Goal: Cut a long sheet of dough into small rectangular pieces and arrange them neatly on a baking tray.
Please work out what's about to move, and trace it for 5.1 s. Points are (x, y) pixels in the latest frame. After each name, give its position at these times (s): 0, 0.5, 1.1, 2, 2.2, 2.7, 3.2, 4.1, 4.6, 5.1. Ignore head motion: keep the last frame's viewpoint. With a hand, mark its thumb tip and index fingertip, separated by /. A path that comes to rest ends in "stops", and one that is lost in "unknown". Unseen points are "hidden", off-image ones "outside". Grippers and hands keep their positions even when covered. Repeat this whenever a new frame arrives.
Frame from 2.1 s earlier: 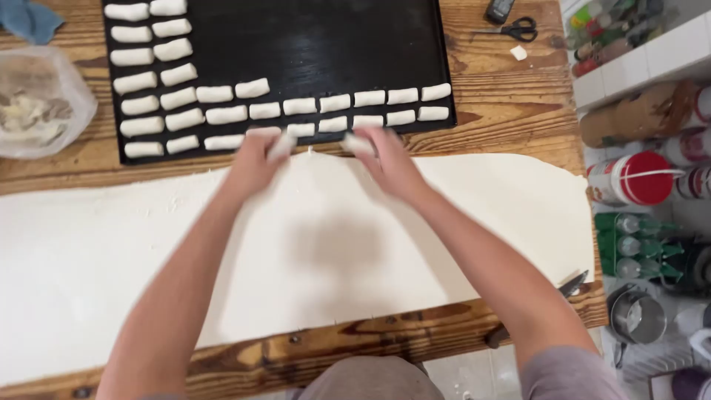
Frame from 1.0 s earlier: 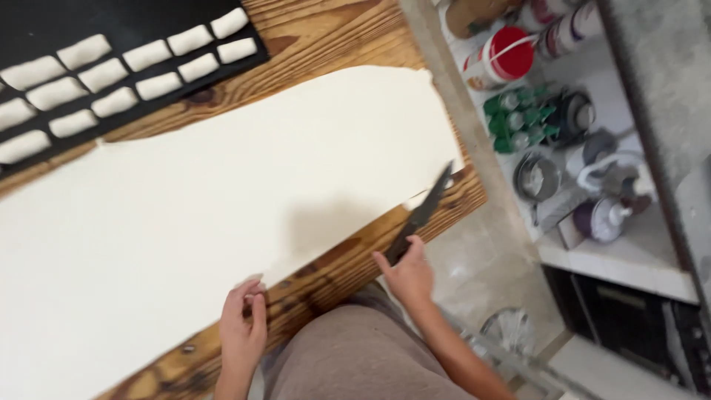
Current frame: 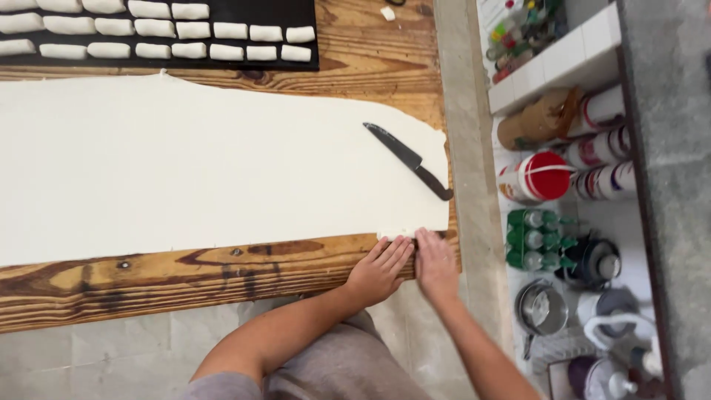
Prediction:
long dough sheet: (189, 167) (189, 167) (189, 167) (189, 167) (189, 167) (189, 167) (189, 167) (189, 167) outside outside
small rolled dough piece: (393, 237) (354, 256) (308, 160) (243, 26) (245, 25) (228, 14) stops
small rolled dough piece: (429, 234) (413, 252) (355, 162) (267, 27) (268, 28) (270, 13) stops
left hand: (403, 278)/(412, 248) (353, 258)/(361, 248) (346, 256)/(337, 226) (241, 30)/(242, 19) (234, 27)/(244, 22) (175, 301)/(172, 276) outside outside outside outside
right hand: (419, 254)/(416, 232) (419, 258)/(414, 245) (387, 259)/(394, 231) (258, 17)/(258, 8) (263, 18)/(258, 7) (261, 254)/(251, 228) (144, 316)/(123, 290) outside outside outside

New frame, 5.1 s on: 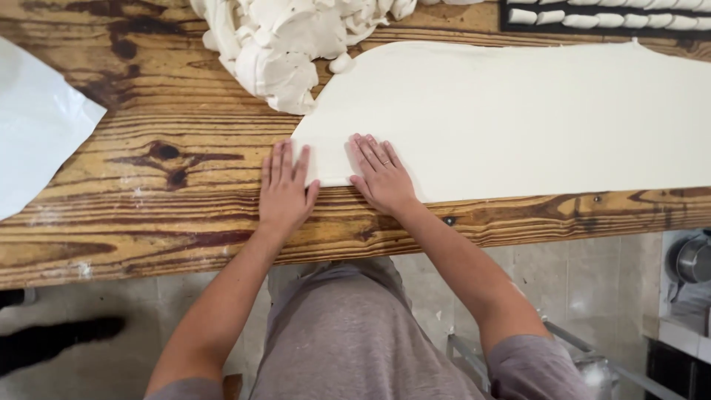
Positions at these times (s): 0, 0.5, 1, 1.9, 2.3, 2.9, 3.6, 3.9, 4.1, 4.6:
long dough sheet: (533, 120) (530, 124) (527, 124) (517, 119) (496, 106) (516, 112) (531, 106) (513, 107) (526, 101) (544, 107)
left hand: (319, 182)/(307, 148) (330, 194)/(320, 157) (409, 205)/(416, 173) (494, 191)/(511, 165) (550, 190)/(563, 163) (590, 199)/(608, 169) (628, 182)/(612, 158) (653, 175)/(660, 147) (667, 173)/(677, 149) (706, 171)/outside
right hand: (349, 179)/(352, 146) (402, 177)/(412, 145) (442, 186)/(447, 154) (538, 161)/(542, 137) (548, 190)/(550, 162) (605, 155)/(620, 128) (670, 141)/(671, 119) (697, 131)/(704, 107) (689, 174)/(693, 145) outside

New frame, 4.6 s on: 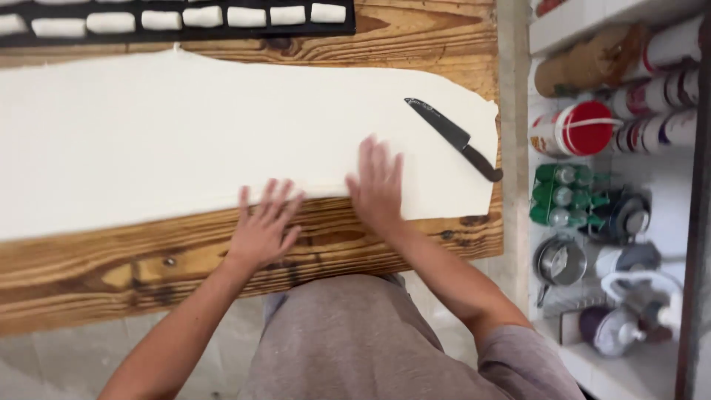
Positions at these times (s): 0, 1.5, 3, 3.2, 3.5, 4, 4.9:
black kitchen knife: (457, 138) (457, 138) hidden hidden outside outside (159, 208)
long dough sheet: (189, 136) (219, 131) (193, 120) stops
left hand: (303, 227)/(308, 193) (447, 209)/(456, 179) outside outside outside outside (53, 244)/(16, 232)
right hand: (345, 177)/(361, 142) (450, 195)/(455, 162) unknown

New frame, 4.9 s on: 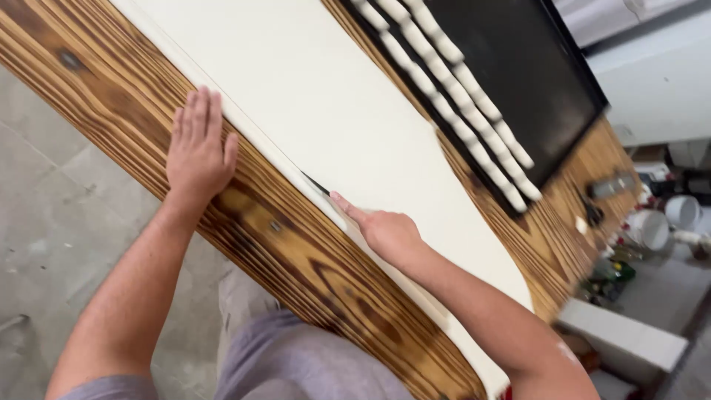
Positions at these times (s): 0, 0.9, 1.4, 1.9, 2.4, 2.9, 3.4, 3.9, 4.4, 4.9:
black kitchen knife: (324, 191) outside (436, 376) (246, 251) (72, 46) outside outside outside outside (64, 2)
left hand: (235, 133)/(218, 96) outside (387, 303)/(407, 278) (126, 250)/(123, 215) outside outside outside outside outside outside
right hand: (365, 222)/(336, 197) outside (425, 399)/(452, 373) (228, 280)/(258, 237) (31, 60)/(77, 29) outside outside outside outside outside

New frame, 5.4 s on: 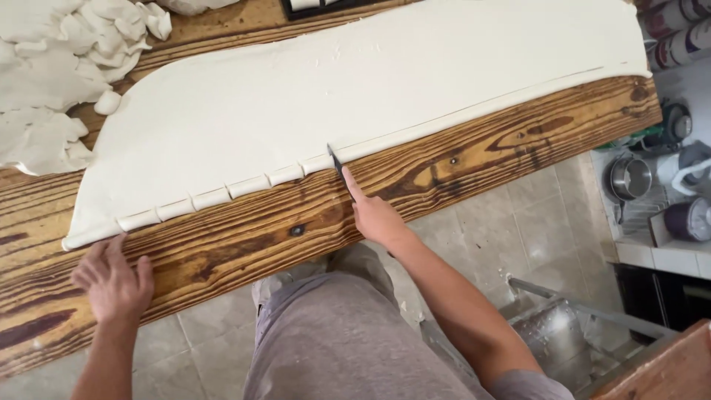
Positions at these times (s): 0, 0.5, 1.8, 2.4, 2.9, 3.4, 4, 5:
black kitchen knife: (339, 169) (399, 145) (497, 107) (530, 114) (571, 89) (582, 88) (623, 69) (645, 75)
left hand: (144, 255)/(120, 238) (316, 230)/(298, 210) (416, 196)/(397, 173) (491, 169)/(476, 150) (494, 167)/(479, 149) (495, 164)/(475, 151) (548, 144)/(540, 124) (661, 78)/(661, 55)
right hand: (355, 209)/(348, 167) (425, 181)/(416, 145) (538, 135)/(527, 100) (583, 127)/(572, 99) (624, 109)/(618, 79) (634, 105)/(632, 71) (670, 90)/(669, 60) (683, 85)/(692, 56)

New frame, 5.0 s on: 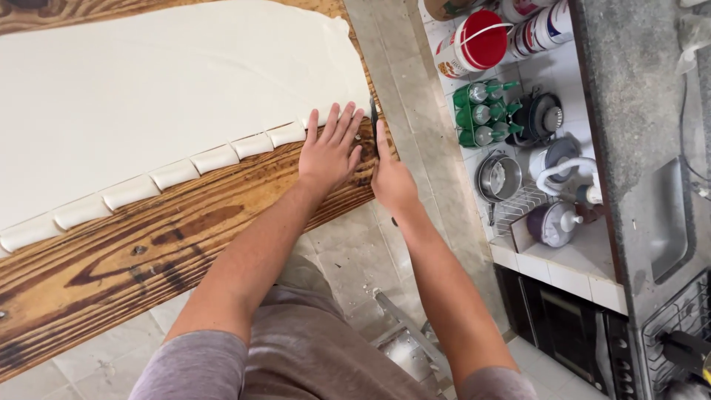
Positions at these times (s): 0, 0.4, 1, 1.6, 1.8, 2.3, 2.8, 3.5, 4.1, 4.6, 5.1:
black kitchen knife: (374, 128) (341, 148) (288, 181) stops
left hand: (361, 148)/(361, 113) (312, 180)/(306, 144) (114, 399)/(104, 381) outside outside outside outside outside outside outside unknown
right hand: (378, 164)/(382, 123) (376, 208)/(357, 175) (258, 227)/(244, 217) outside outside outside outside outside outside outside outside

